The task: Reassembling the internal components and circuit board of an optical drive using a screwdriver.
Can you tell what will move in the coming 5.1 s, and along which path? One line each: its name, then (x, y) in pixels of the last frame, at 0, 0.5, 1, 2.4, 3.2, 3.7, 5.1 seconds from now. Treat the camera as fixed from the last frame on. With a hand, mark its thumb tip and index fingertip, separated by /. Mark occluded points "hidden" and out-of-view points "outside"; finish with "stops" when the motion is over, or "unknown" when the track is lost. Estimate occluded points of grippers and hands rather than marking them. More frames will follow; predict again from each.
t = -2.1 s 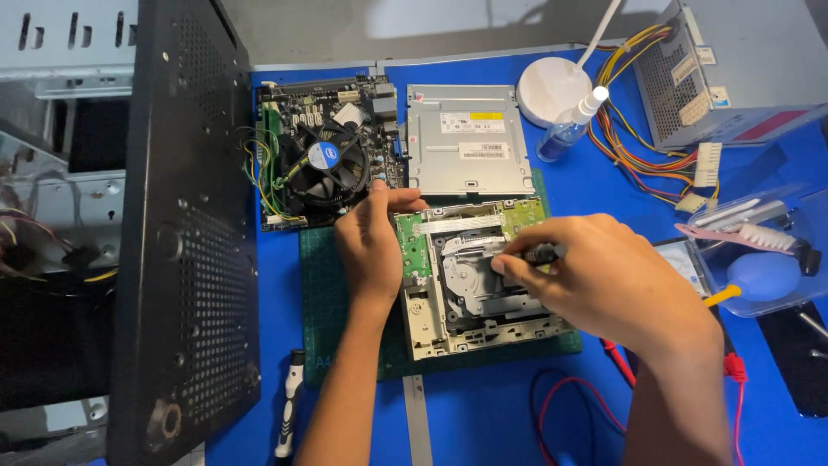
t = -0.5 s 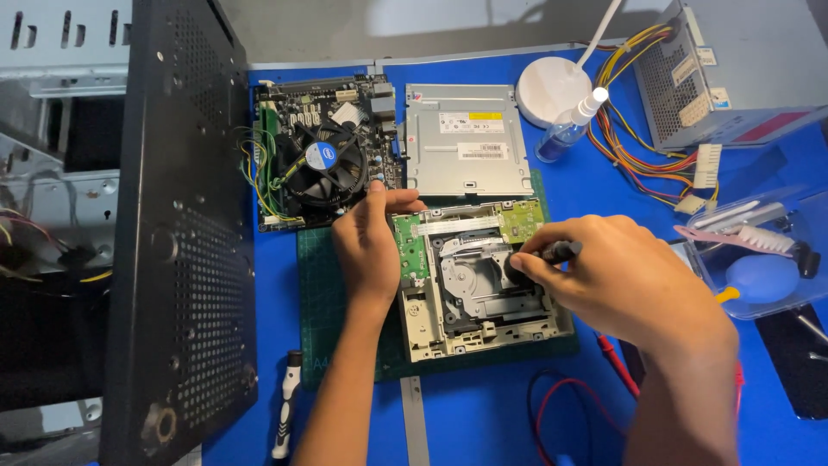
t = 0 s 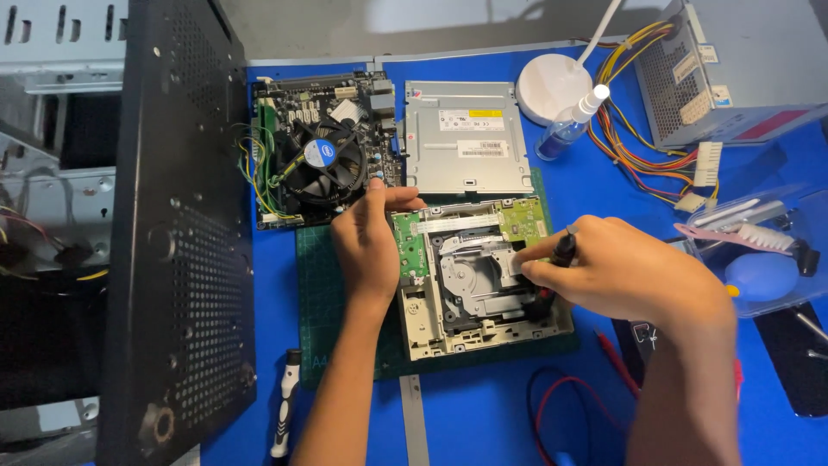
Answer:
small black-handled cleaning brush: (558, 259) (544, 263) (528, 265) (502, 260) (502, 265) (502, 275) (500, 283)
right hand: (531, 267)/(515, 279) (527, 262)/(585, 286) (499, 265)/(561, 296) (467, 265)/(467, 272) (460, 276)/(457, 266) (456, 299)/(457, 299) (450, 301)/(460, 312)

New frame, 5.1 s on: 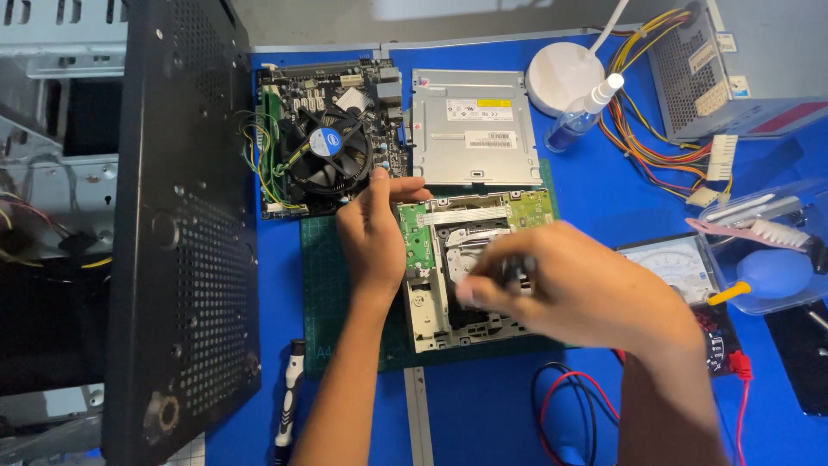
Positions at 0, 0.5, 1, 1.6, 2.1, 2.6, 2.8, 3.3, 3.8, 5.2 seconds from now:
small black-handled cleaning brush: (506, 276) (505, 278) (501, 293) (558, 271) (531, 286) (537, 269) (515, 277) (554, 272) (527, 278) (499, 281)
right hand: (455, 294)/(465, 305) (464, 291)/(482, 305) (456, 315)/(479, 319) (513, 284)/(530, 299) (490, 303)/(504, 319) (503, 280)/(511, 294) (482, 290)/(484, 301) (515, 282)/(520, 298) (491, 298)/(493, 299) (457, 299)/(468, 300)

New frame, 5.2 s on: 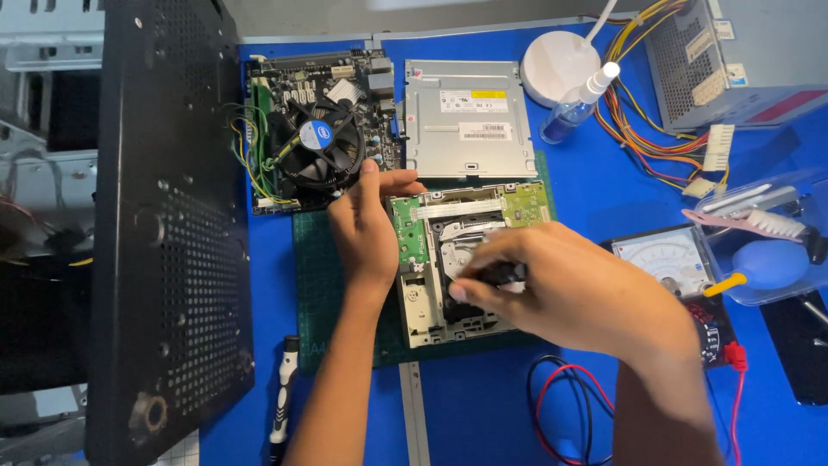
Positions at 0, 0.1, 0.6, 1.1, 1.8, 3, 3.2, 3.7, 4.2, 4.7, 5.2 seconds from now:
small black-handled cleaning brush: (493, 276) (508, 279) (506, 263) (523, 251) (522, 262) (539, 268) (536, 274) (551, 272) (564, 266) (562, 263) (572, 255)
left hand: (367, 167)/(417, 179) (368, 166)/(418, 179) (368, 166)/(418, 179) (367, 165)/(415, 178) (368, 165)/(416, 178) (368, 165)/(416, 178) (368, 165)/(416, 178) (369, 164)/(417, 179) (369, 166)/(417, 179) (377, 164)/(418, 175) (515, 234)/(485, 165)
right hand: (450, 294)/(462, 295) (466, 294)/(474, 302) (463, 274)/(463, 282) (484, 260)/(483, 264) (485, 271)/(492, 283) (508, 269)/(511, 282) (498, 282)/(495, 293) (507, 279)/(516, 296) (524, 264)/(553, 321) (518, 268)/(530, 297) (526, 259)/(554, 312)

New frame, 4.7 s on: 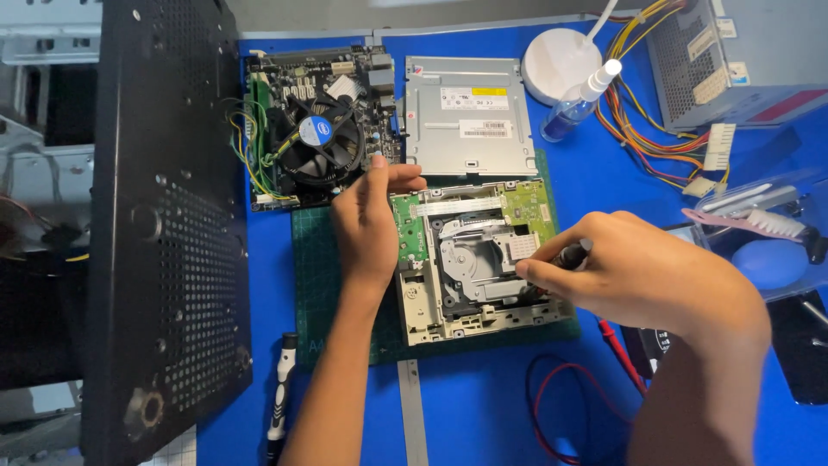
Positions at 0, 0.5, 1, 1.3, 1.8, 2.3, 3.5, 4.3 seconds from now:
small black-handled cleaning brush: (564, 261) (574, 253) (576, 254) (592, 256) (602, 254) (604, 254) (609, 249) (545, 246)
left hand: (377, 162)/(418, 172) (516, 233)/(487, 163) (525, 263)/(497, 169) (518, 265)/(493, 169) (500, 269)/(501, 173) (476, 285)/(478, 184) (488, 275)/(480, 183) (491, 273)/(494, 210)
right hand: (519, 267)/(531, 296) (528, 257)/(555, 311) (529, 259)/(561, 310) (547, 258)/(572, 310) (565, 251)/(557, 274) (562, 253)/(558, 269) (568, 249)/(554, 270) (511, 254)/(504, 239)

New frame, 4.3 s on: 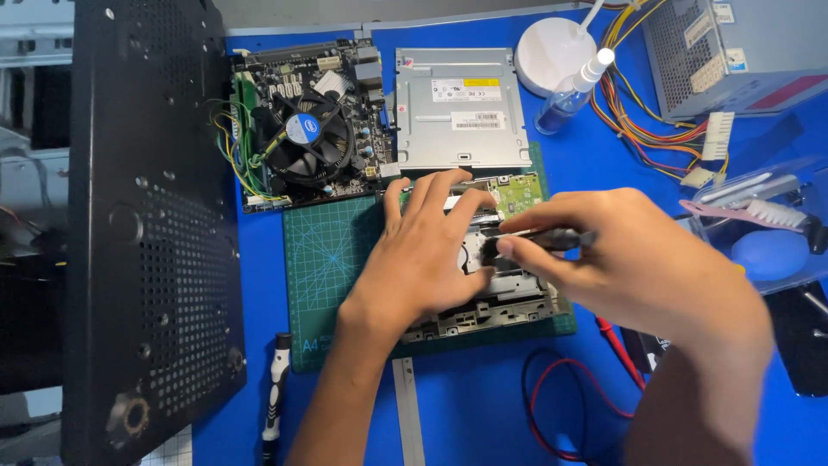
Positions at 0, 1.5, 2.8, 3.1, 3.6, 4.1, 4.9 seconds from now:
small black-handled cleaning brush: (541, 242) (528, 259) (520, 237) (518, 233) (512, 235) (517, 249) (562, 220)
left hand: (488, 269)/(490, 206) (461, 255)/(476, 197) (474, 254)/(476, 196) (479, 244)/(477, 196) (476, 247)/(478, 194) (463, 261)/(479, 196) (511, 267)/(485, 188)
right hand: (506, 251)/(499, 235) (487, 273)/(488, 279) (494, 244)/(491, 237) (485, 240)/(478, 237) (474, 246)/(471, 240) (478, 258)/(477, 263) (529, 226)/(521, 226)

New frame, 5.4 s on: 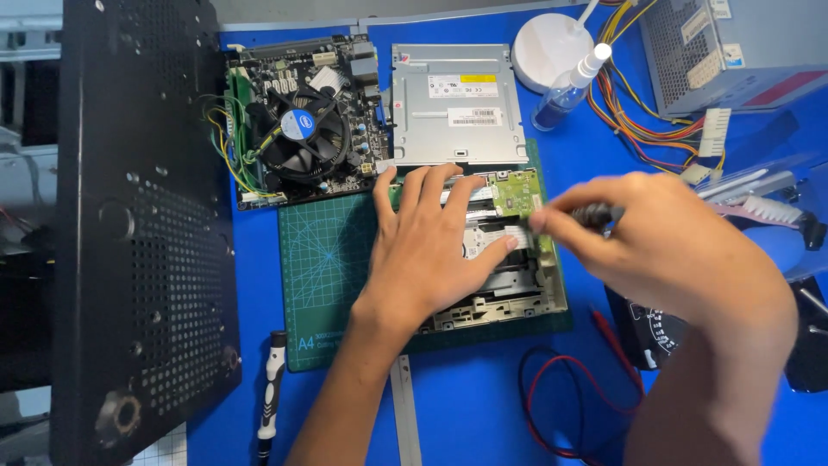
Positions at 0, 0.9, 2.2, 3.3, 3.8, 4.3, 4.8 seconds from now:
small black-handled cleaning brush: (580, 217) (577, 225) (532, 239) (528, 240) (524, 243) (527, 264) (530, 271)
left hand: (514, 241)/(482, 182) (477, 216)/(472, 183) (446, 194)/(467, 182) (443, 191)/(466, 181) (448, 193)/(462, 172) stops
right hand: (539, 218)/(543, 236) (528, 226)/(533, 266) (490, 246)/(490, 258) (483, 251)/(482, 262) (479, 256)/(482, 269) (485, 275)/(493, 291) (482, 284)/(503, 305)

